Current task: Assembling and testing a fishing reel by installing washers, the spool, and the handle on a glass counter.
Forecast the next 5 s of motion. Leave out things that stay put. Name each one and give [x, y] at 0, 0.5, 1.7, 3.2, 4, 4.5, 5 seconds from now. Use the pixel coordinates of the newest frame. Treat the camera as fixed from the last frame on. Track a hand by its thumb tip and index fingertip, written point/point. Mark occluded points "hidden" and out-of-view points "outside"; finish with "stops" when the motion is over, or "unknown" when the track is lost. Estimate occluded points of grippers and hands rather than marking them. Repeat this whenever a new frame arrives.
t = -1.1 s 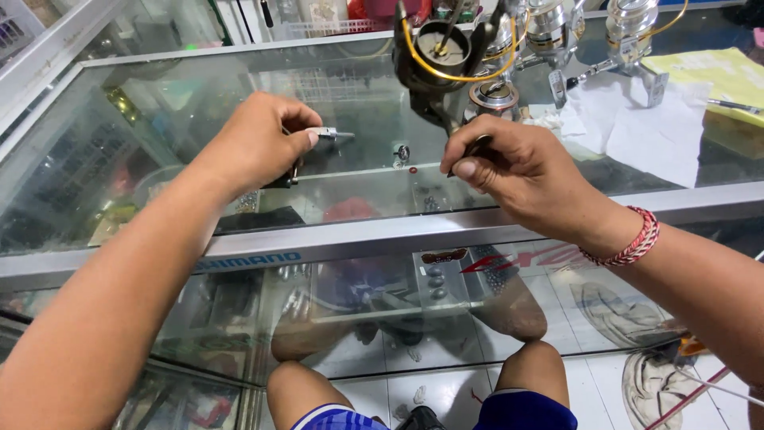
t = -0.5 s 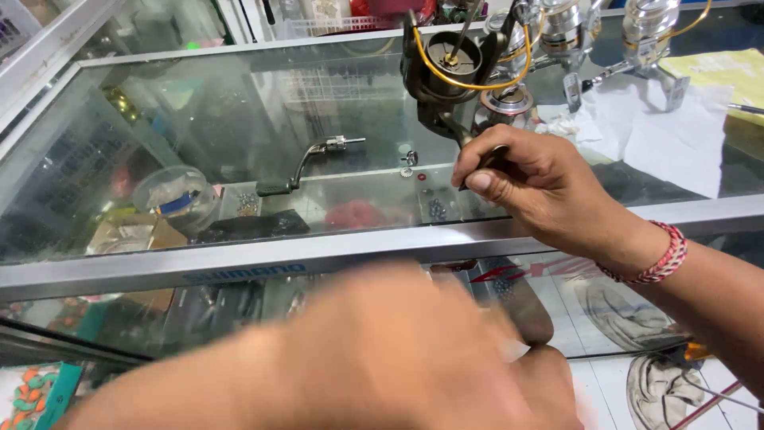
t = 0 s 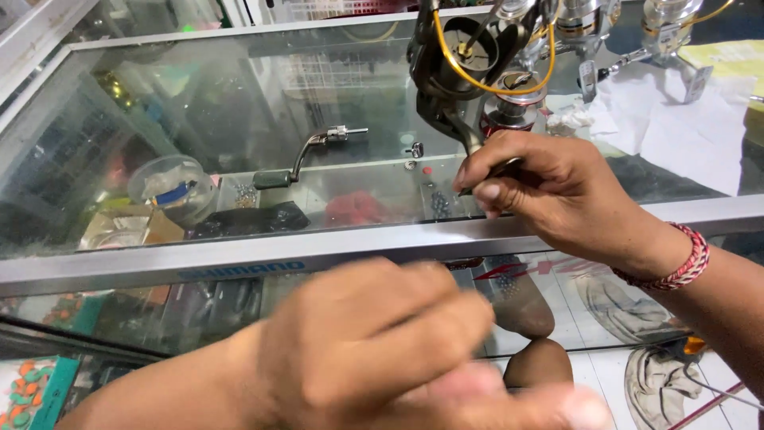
dark spinning reel body with gold bail: [456, 69] [446, 62] [370, 93] [387, 43] [379, 41] stops
reel crank handle with dark knob: [306, 148] [306, 148] [306, 148] [306, 148] [303, 105] [303, 105] [298, 108]
left hand: [487, 379]/[574, 398] [434, 146]/[397, 9] [380, 134]/[385, 71] [331, 149]/[327, 110] [339, 102]/[319, 93] [334, 104]/[311, 98] [332, 105]/[306, 102]
right hand: [479, 188]/[463, 187] [472, 209]/[459, 201] [461, 45]/[470, 52] [465, 109]/[452, 125] [472, 65]/[458, 120] [462, 81]/[453, 133] [471, 67]/[461, 121]

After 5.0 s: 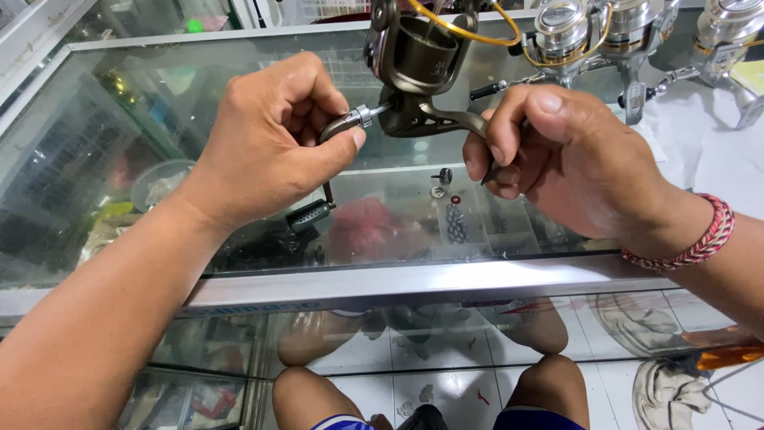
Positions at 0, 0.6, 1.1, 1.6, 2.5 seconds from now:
dark spinning reel body with gold bail: [418, 68] [422, 75] [420, 75] [410, 83] [349, 82]
reel crank handle with dark knob: [325, 141] [339, 150] [332, 147] [347, 134] [305, 178]
left hand: [358, 130]/[331, 128] [376, 138]/[342, 133] [373, 131]/[345, 137] [404, 132]/[381, 70] [367, 98]/[388, 55]
right hand: [533, 103]/[511, 159] [507, 174]/[466, 209] [529, 157]/[496, 206] [460, 225]/[449, 225] [438, 196]/[435, 184]

